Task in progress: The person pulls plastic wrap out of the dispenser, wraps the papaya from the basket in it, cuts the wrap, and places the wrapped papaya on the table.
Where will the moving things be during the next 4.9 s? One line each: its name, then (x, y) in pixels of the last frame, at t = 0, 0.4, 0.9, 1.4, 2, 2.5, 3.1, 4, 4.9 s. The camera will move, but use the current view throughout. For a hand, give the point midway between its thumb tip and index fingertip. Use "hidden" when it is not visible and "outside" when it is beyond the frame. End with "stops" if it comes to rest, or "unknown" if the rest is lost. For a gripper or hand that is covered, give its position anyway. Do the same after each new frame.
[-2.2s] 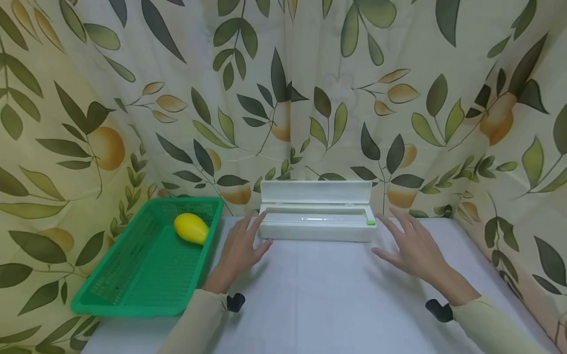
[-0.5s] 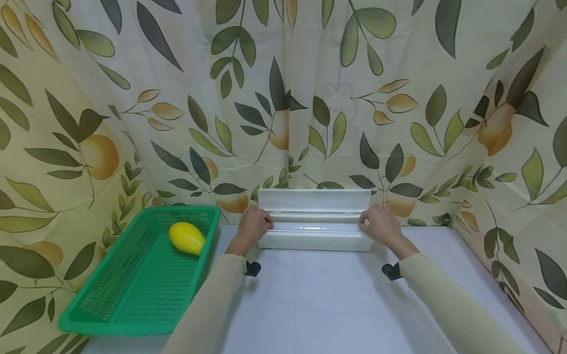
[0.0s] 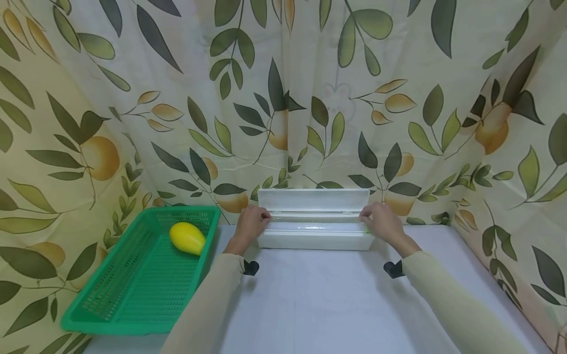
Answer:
clear plastic wrap: (315, 224) (315, 221) (316, 218) (316, 215) (316, 211) (316, 208) (317, 206) (321, 206) (323, 212)
left hand: (281, 219) (279, 216) (278, 212) (277, 206) (275, 197) (273, 192) (271, 187) (267, 187) (259, 197)
right hand: (370, 219) (371, 213) (374, 208) (376, 202) (382, 193) (385, 187) (392, 182) (405, 181) (420, 193)

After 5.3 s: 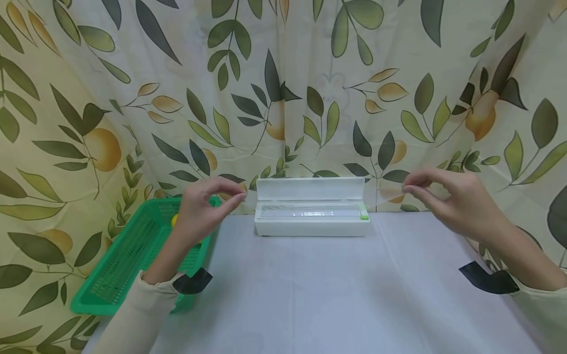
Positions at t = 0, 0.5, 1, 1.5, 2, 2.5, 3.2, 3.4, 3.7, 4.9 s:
clear plastic wrap: (319, 202) (319, 219) (322, 252) (319, 267) (317, 273) (316, 281) stops
left hand: (254, 195) (250, 229) (256, 282) (262, 302) (270, 311) (269, 332) (271, 335) (270, 334) (270, 335) (193, 206)
right hand: (413, 188) (422, 219) (422, 280) (415, 308) (397, 316) (388, 330) (383, 332) stops

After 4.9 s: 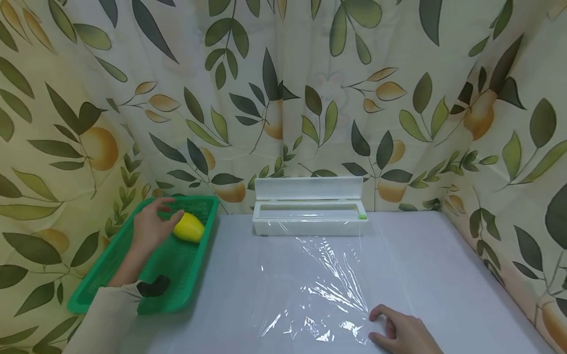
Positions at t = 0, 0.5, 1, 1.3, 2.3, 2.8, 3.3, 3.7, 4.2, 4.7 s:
yellow papaya: (188, 227) (189, 227) (189, 227) (189, 228) (177, 200) (248, 213) (297, 250) (310, 270) stops
left hand: (191, 206) (189, 211) (194, 216) (194, 215) (189, 192) (259, 211) (309, 256) (324, 276) stops

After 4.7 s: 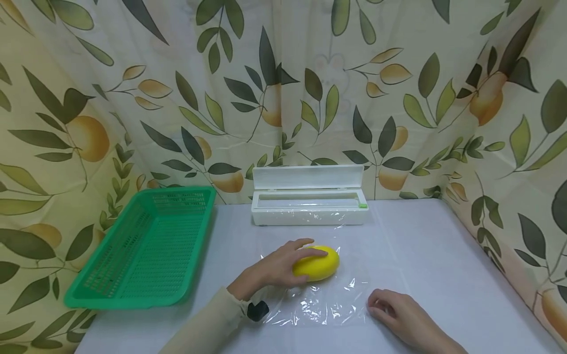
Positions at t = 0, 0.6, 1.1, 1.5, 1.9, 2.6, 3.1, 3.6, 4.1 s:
yellow papaya: (315, 264) (315, 274) (315, 274) (315, 274) (315, 274) (312, 260) (309, 253) (308, 249) (307, 244)
clear plastic wrap: (313, 269) (313, 270) (313, 270) (314, 270) (314, 266) (313, 254) (311, 249) (311, 242) (308, 237)
left hand: (327, 266) (297, 282) (270, 322) (270, 316) (269, 299) (267, 274) (265, 264) (270, 236) (272, 220)
right hand: (377, 310) (377, 321) (381, 322) (384, 316) (387, 303) (382, 274) (381, 261) (371, 237) (363, 224)

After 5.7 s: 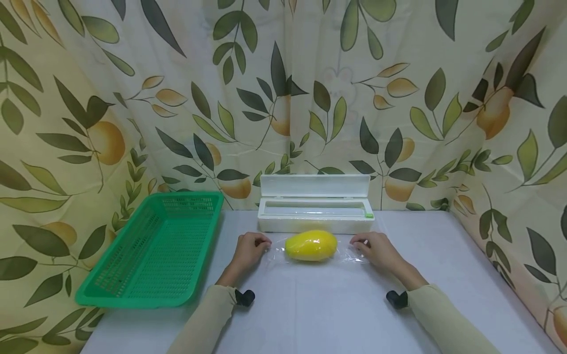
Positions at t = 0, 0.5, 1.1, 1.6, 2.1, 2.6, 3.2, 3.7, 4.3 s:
left hand: (280, 243) (279, 240) (279, 237) (311, 241) (316, 242) (317, 237) stops
right hand: (361, 244) (366, 241) (368, 237) (334, 238) (330, 240) (329, 235) (331, 236) (330, 234) (345, 222)

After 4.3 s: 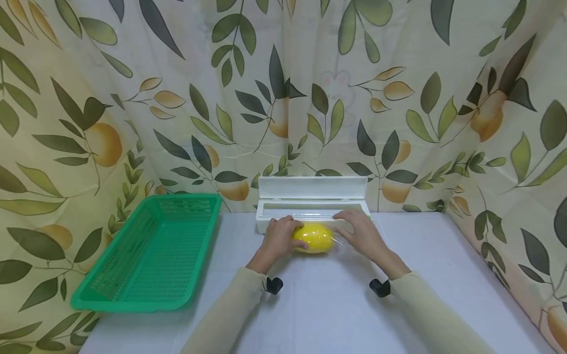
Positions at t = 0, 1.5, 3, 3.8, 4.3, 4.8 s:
green slide cutter: (367, 217) (367, 217) (367, 217) (364, 216) (341, 215) (284, 215)
left hand: (316, 236) (319, 233) (379, 218) (373, 219) (348, 219) (295, 216)
right hand: (343, 224) (372, 215) stops

